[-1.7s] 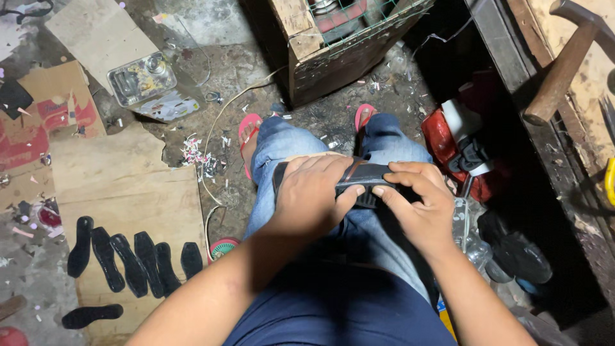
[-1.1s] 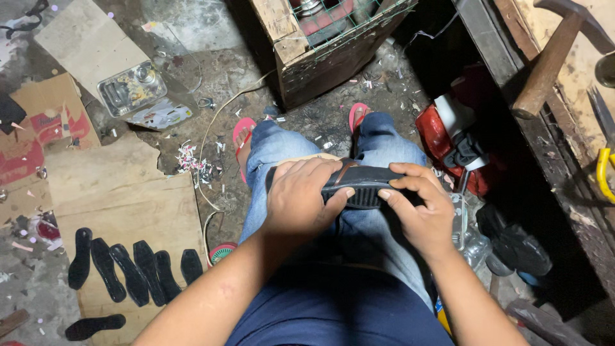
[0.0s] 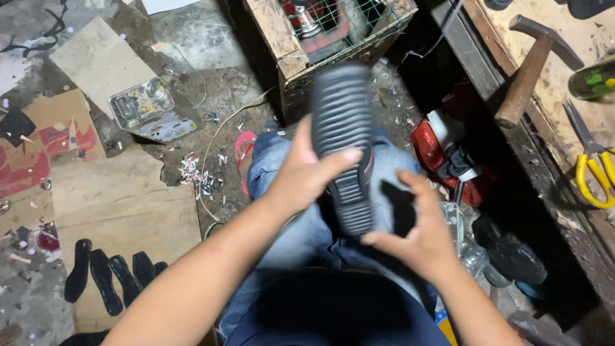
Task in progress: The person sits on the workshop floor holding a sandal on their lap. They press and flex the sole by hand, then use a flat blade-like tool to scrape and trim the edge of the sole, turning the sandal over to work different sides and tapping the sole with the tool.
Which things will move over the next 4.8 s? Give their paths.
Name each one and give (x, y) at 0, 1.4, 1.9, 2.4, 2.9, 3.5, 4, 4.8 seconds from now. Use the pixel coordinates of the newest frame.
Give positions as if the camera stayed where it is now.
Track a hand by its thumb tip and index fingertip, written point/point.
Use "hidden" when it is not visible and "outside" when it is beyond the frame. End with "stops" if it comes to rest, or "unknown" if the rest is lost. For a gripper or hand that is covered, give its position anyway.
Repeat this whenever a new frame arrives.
black strapped shoe on a wooden last: (344, 142) (343, 204) (346, 209) (350, 212) (352, 205) (319, 205) (320, 212) (312, 204)
left hand: (348, 157)/(338, 127) (339, 217)/(331, 192) (338, 223)/(340, 190) (352, 229)/(336, 205) (349, 220)/(338, 193) (308, 212)/(305, 199) (314, 216)/(306, 204) (305, 215)/(288, 180)
right hand: (368, 233)/(405, 172) (353, 215)/(366, 193) (371, 225)/(379, 204) (368, 232)/(382, 196) (369, 222)/(382, 190) (329, 222)/(335, 204) (329, 221)/(340, 213) (322, 219)/(329, 188)

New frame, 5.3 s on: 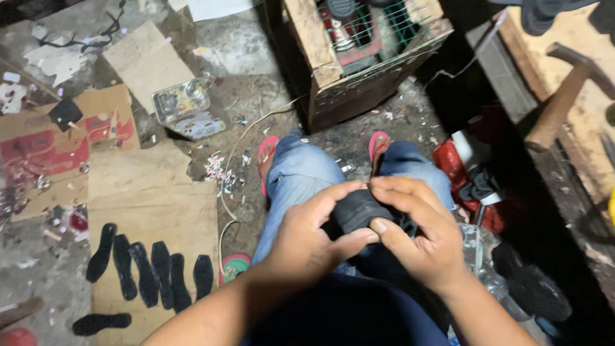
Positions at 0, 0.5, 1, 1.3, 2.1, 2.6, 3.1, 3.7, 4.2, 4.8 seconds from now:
black strapped shoe on a wooden last: (357, 210) (408, 207) (416, 210) (388, 210) (385, 216) (397, 220) (393, 215) (403, 228) (432, 223) (476, 208)
left hand: (367, 239)/(359, 190) (412, 235)/(414, 175) (419, 242)/(424, 199) (379, 245)/(399, 197) (378, 242)/(401, 204) (378, 254)/(398, 202) (389, 250)/(399, 202) (395, 258)/(402, 208) (423, 257)/(432, 194) (474, 229)/(484, 179)
right hand: (376, 228)/(380, 197) (415, 228)/(431, 193) (421, 229)/(435, 199) (407, 220)/(417, 196) (397, 233)/(408, 216) (409, 241)/(436, 211) (411, 226)/(430, 214) (421, 246)/(460, 206) (431, 244)/(450, 210) (478, 218)/(499, 214)

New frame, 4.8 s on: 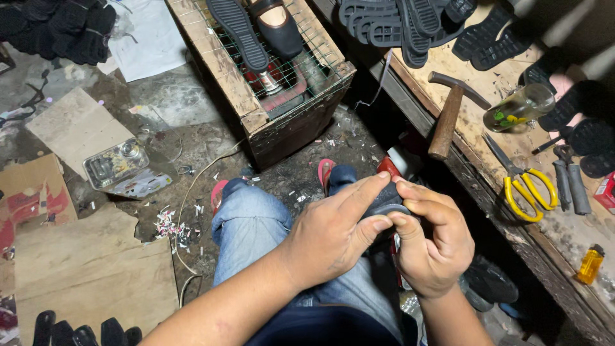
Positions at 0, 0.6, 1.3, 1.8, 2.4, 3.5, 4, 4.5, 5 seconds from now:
black strapped shoe on a wooden last: (386, 202) (368, 228) (290, 232) (296, 228) (295, 237) (294, 236) (297, 253) (299, 258) (283, 235)
left hand: (385, 221)/(383, 174) (365, 252)/(364, 205) (285, 248)/(285, 214) (299, 244)/(291, 206) (286, 241)/(284, 223) (272, 234)/(276, 217) (292, 235)/(291, 224) (306, 269)/(298, 244) (270, 245)/(261, 230)
right hand: (393, 211)/(408, 203) (379, 245)/(402, 228) (301, 247)/(302, 224) (306, 248)/(310, 216) (297, 249)/(305, 228) (298, 251)/(304, 223) (300, 241)/(305, 233) (309, 254)/(321, 228) (297, 248)/(298, 225)

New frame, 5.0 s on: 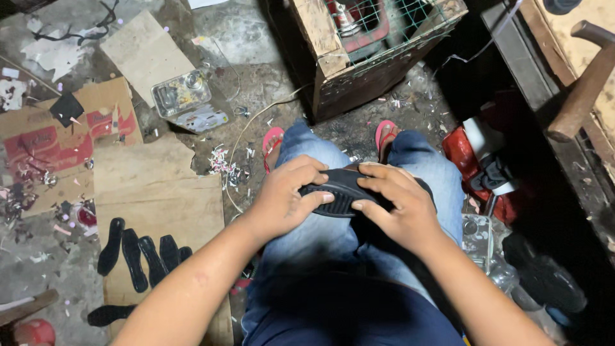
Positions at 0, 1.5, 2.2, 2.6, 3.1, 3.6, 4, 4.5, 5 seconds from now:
black strapped shoe on a wooden last: (344, 190) (355, 193) (353, 191) (362, 195) (364, 198) (368, 199) (368, 199) (363, 193) (353, 185)
left hand: (329, 198)/(322, 181) (343, 198)/(344, 181) (348, 199)/(345, 185) (350, 197)/(341, 180) (353, 208)/(344, 188) (350, 204)/(341, 180) (349, 206)/(340, 179) (323, 218)/(323, 188) (323, 153)/(315, 136)
right hand: (357, 207)/(362, 183) (360, 202)/(370, 197) (359, 200)/(367, 196) (371, 209)/(382, 183) (366, 213)/(383, 188) (392, 220)/(404, 181) (385, 219)/(399, 189) (390, 219)/(417, 178) (386, 232)/(404, 184)

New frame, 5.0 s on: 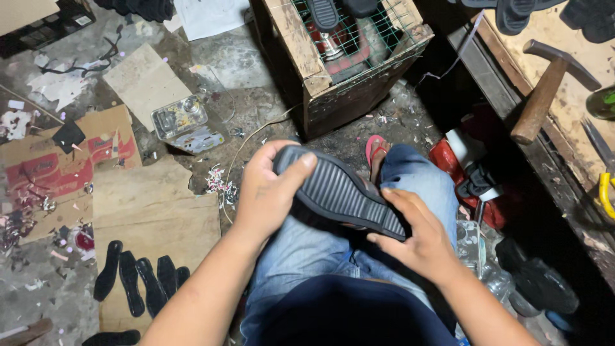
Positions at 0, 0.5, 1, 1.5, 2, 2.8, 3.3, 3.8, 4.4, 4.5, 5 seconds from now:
black strapped shoe on a wooden last: (341, 194) (330, 191) (304, 211) (309, 214) (317, 212) (318, 211) (328, 219) (334, 228) (339, 233) (342, 231) (364, 199)
wooden-handled cobbler's hammer: (546, 88) (546, 88) (550, 94) (550, 132) (388, 209) (384, 227) (391, 197) (401, 180) (394, 166) (392, 156) (453, 198)
left hand: (310, 164)/(303, 150) (314, 214)/(327, 181) (299, 183)/(306, 150) (320, 174)/(314, 153) (334, 171)/(327, 158) (320, 150)/(326, 151) (322, 146)/(328, 158) (330, 156)/(332, 165) (329, 160)/(336, 171) (332, 157)/(336, 169) (390, 241)/(360, 155)
right hand: (376, 240)/(389, 192) (371, 246)/(355, 204) (544, 117)/(573, 125) (524, 144)/(536, 128) (370, 225)/(373, 223) (357, 242)/(377, 237) (372, 202)/(385, 204) (374, 191)/(386, 199) (367, 163)/(376, 176) (363, 165)/(375, 177) (433, 198)/(437, 206)

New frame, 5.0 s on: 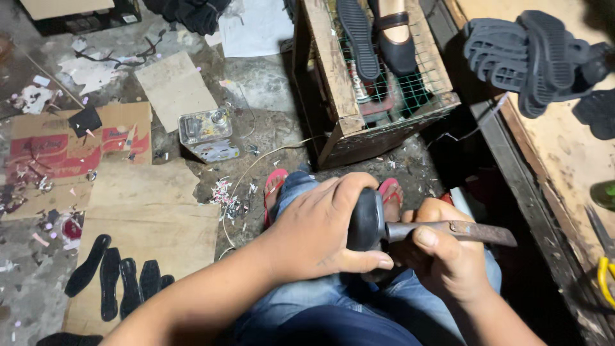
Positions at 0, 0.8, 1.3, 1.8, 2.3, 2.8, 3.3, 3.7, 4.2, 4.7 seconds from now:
black strapped shoe on a wooden last: (365, 221) (364, 264) (348, 276) (325, 246) (328, 195) (339, 195) (346, 200) (378, 254) (382, 281) (383, 285)
wooden-handled cobbler's hammer: (447, 231) (446, 301) (437, 303) (393, 328) (398, 277) (402, 275) (418, 258) (454, 322) (479, 329) (458, 299)
left hand: (383, 265)/(369, 181) (366, 290)/(375, 222) (354, 291)/(353, 221) (312, 236)/(340, 245) (336, 210)/(328, 200) (345, 221)/(330, 194) (353, 233)/(332, 195) (345, 195)/(351, 180) (364, 221)/(360, 219) (368, 225)/(360, 219)
right hand: (427, 232)/(429, 242) (396, 288)/(420, 292) (378, 301)/(405, 300) (340, 334)/(364, 320) (360, 269)/(376, 277) (357, 270)/(381, 276) (378, 258)/(393, 247) (425, 326)/(451, 296) (444, 335)/(451, 332) (422, 308)/(430, 307)

